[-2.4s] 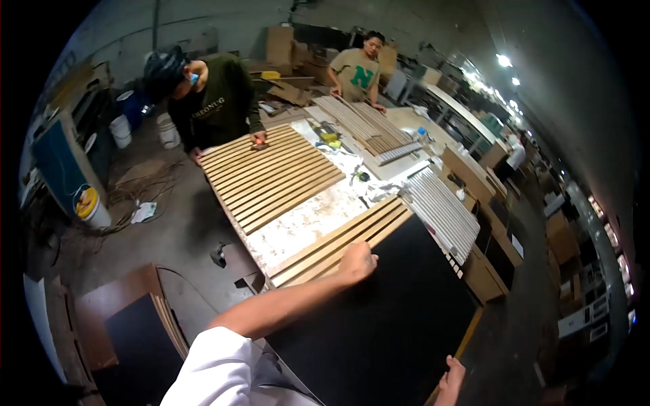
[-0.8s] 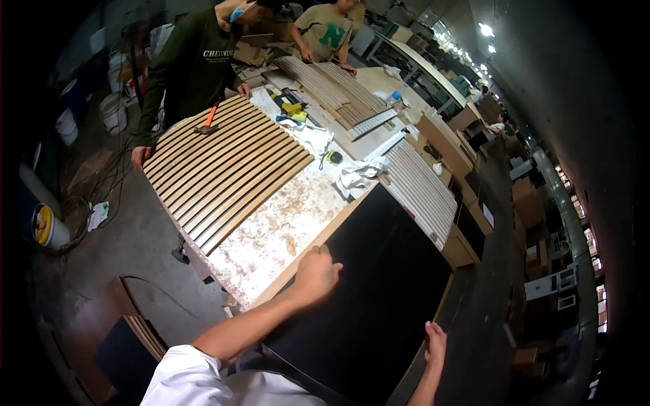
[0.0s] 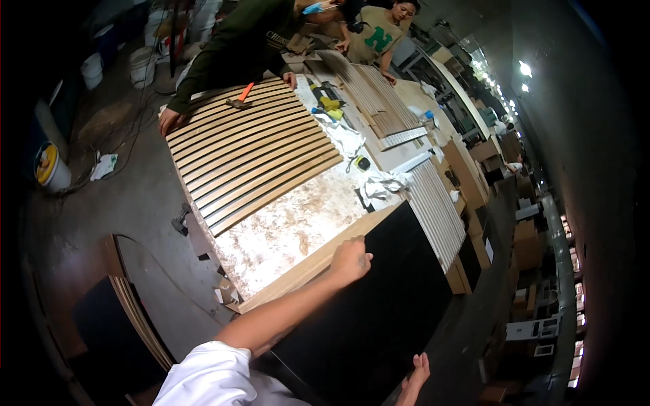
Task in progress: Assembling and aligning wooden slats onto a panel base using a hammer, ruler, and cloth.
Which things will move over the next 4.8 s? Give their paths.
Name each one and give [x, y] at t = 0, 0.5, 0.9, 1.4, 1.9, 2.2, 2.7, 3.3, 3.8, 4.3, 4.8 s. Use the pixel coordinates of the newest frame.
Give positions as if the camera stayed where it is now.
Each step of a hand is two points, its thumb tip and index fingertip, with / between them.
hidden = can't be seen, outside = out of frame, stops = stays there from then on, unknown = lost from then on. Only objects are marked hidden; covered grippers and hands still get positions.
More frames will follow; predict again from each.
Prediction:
black-backed slatted panel: [371, 310] [375, 310] [362, 314] [358, 321] [361, 332] [363, 333] [375, 336] [339, 268] [342, 281] [410, 291] [424, 286]
left hand: [369, 256]/[360, 248] [374, 260]/[364, 247] [331, 282]/[319, 273] [310, 280]/[303, 276] [263, 310]/[266, 286] [263, 323]/[264, 296] [253, 314]/[250, 305] [209, 280]/[207, 273] [358, 230]/[344, 211] [384, 192]/[370, 189] [386, 189]/[369, 193]
right hand: [415, 357]/[423, 354] [419, 356]/[426, 352] [402, 378]/[399, 374] [401, 394]/[386, 380] outside/[361, 403] outside outside outside [418, 375]/[416, 365] [445, 313]/[433, 304] [453, 307]/[434, 304]

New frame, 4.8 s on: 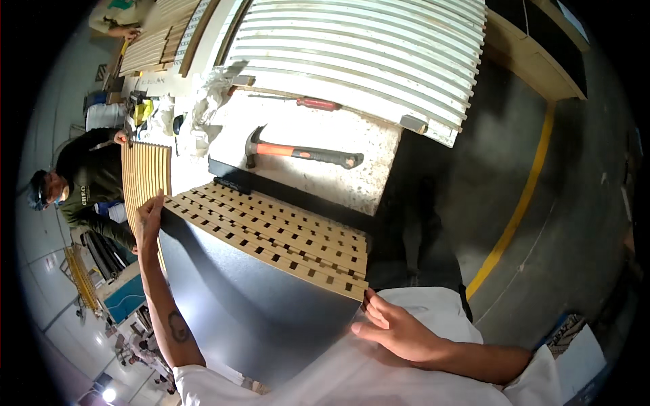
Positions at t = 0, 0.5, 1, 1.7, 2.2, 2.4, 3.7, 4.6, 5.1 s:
black-backed slatted panel: [254, 304] [252, 307] [244, 304] [237, 302] [233, 295] [236, 290] [229, 297] [241, 328] [223, 334]
left hand: [160, 191]/[165, 204] [165, 193]/[165, 203] [169, 193]/[172, 202] [167, 196]/[169, 204] [168, 197]/[169, 203] [163, 194]/[167, 207] [161, 195]/[165, 205] [244, 374]/[253, 360] [240, 385]/[255, 371]
right hand: [352, 330]/[356, 288] [357, 321]/[350, 296] [344, 316]/[354, 290] [349, 321]/[349, 303] [350, 318]/[344, 301] [360, 322]/[348, 304] [376, 318]/[359, 309] [287, 277]/[295, 234] [263, 271]/[275, 219]

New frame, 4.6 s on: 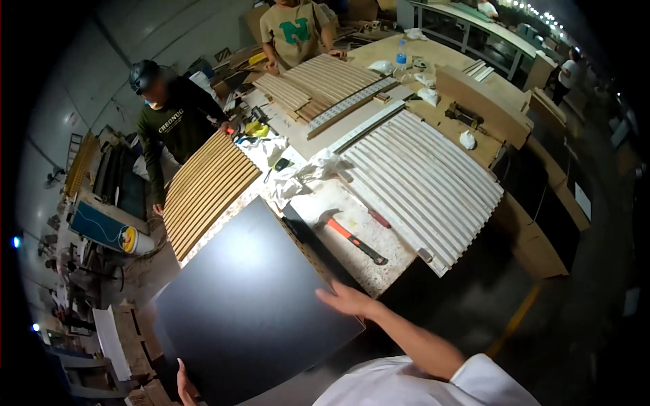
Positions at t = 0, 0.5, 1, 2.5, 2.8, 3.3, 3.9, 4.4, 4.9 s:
black-backed slatted panel: [252, 310] [250, 298] [265, 285] stops
bundle of tan wooden slats: hidden [484, 97] [484, 97] [489, 97] [488, 96] [487, 97] [486, 98] [494, 92] [473, 125]
left hand: [179, 360]/[191, 359] [181, 360]/[198, 363] [242, 276]/[229, 267] [496, 204]/[487, 212] [508, 190]/[501, 197] [502, 174]/[492, 178] [500, 123]/[500, 127] [495, 100]/[498, 100] [480, 140]/[479, 134]
right hand: [318, 295]/[328, 280] [302, 284]/[319, 265] [437, 318]/[442, 309] [509, 126]/[509, 111] [509, 126]/[509, 108] [509, 128]/[509, 107] [510, 127]/[512, 107] [518, 122]/[519, 101] [514, 157]/[508, 127]

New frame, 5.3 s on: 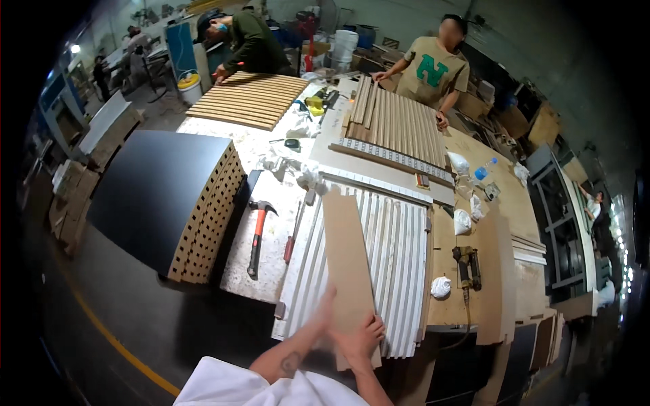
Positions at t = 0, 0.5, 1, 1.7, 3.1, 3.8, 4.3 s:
bundle of tan wooden slats: [349, 266] [322, 262] [317, 269] stops
bundle of tan wooden slats: [494, 274] [494, 274] [494, 274] [496, 276] [507, 274] [455, 280] [364, 273]
left hand: [329, 284]/[346, 286] [261, 282]/[265, 287] [278, 289]/[282, 289] [392, 336]/[382, 328] [498, 291]/[503, 295] [434, 292]/[444, 290] [337, 279]/[352, 282]
right hand: [332, 330]/[370, 312] [294, 319]/[328, 316] [319, 327]/[354, 321] [491, 313]/[508, 300] [498, 315]/[524, 297] [444, 341]/[478, 312] [342, 329]/[383, 313]

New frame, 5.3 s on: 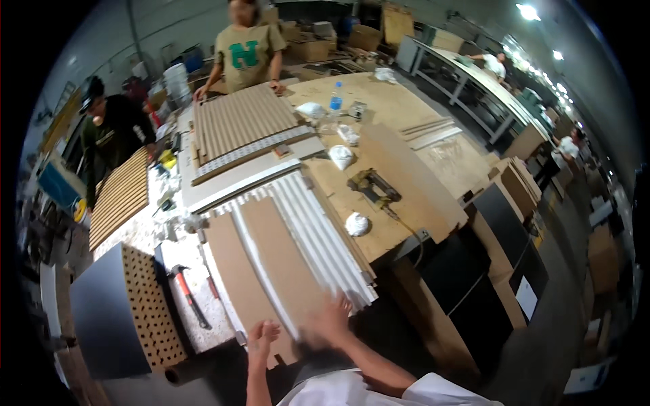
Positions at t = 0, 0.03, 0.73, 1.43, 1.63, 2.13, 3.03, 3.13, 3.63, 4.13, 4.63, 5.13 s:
bundle of tan wooden slats: [414, 178] [414, 178] [413, 172] [408, 172] [407, 173] [407, 177] [373, 201] [352, 219] [317, 241] [317, 243] [320, 253] [324, 252]
left hand: [267, 322]/[272, 324] [267, 322]/[272, 324] [337, 294]/[333, 297] [397, 231]/[394, 231] [413, 213]/[414, 216] [416, 207]/[420, 209] [364, 232]/[378, 227] [344, 250]/[358, 243] [310, 268]/[321, 271] [279, 340]/[282, 338] [229, 349]/[237, 348] [234, 313]/[231, 307]
right hand: [310, 312]/[330, 287] [322, 305]/[341, 281] [426, 215]/[434, 191] [424, 214]/[437, 188] [424, 216]/[439, 190] [425, 220]/[439, 194] [398, 256]/[417, 222] [379, 273]/[398, 240] [330, 297]/[353, 272] [328, 298]/[350, 272] [328, 312]/[344, 300] [281, 368]/[277, 371]

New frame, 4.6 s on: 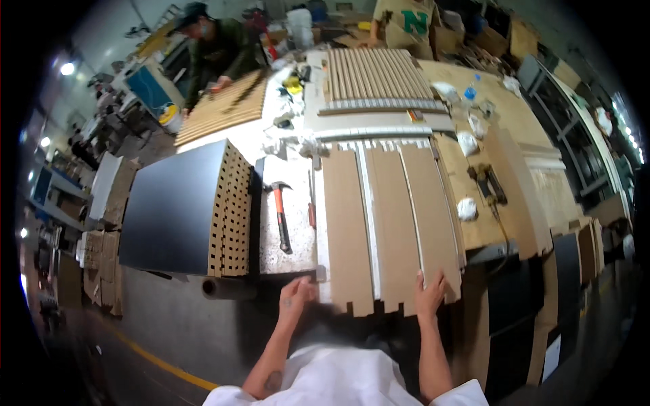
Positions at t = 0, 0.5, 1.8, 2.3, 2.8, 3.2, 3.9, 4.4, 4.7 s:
thin wooden slat: hidden [332, 235] [324, 228] [324, 222] stops
crumpled white cloth: [292, 145] [292, 145] [292, 145] [292, 145] [292, 145] [292, 145] [277, 142] stops
left hand: [308, 277]/[314, 280] [324, 244]/[321, 238] [325, 212]/[312, 211] [336, 239]/[335, 206] [338, 241]/[336, 208] [335, 235]/[337, 203] [280, 165]/[284, 160] [340, 238]/[344, 212] [340, 242]/[342, 214]
right hand: [418, 277]/[436, 271] [341, 316]/[335, 317] [341, 303]/[338, 304] [342, 312]/[337, 316] [342, 315]/[337, 317] [340, 313]/[337, 315] [346, 307]/[342, 307] stops

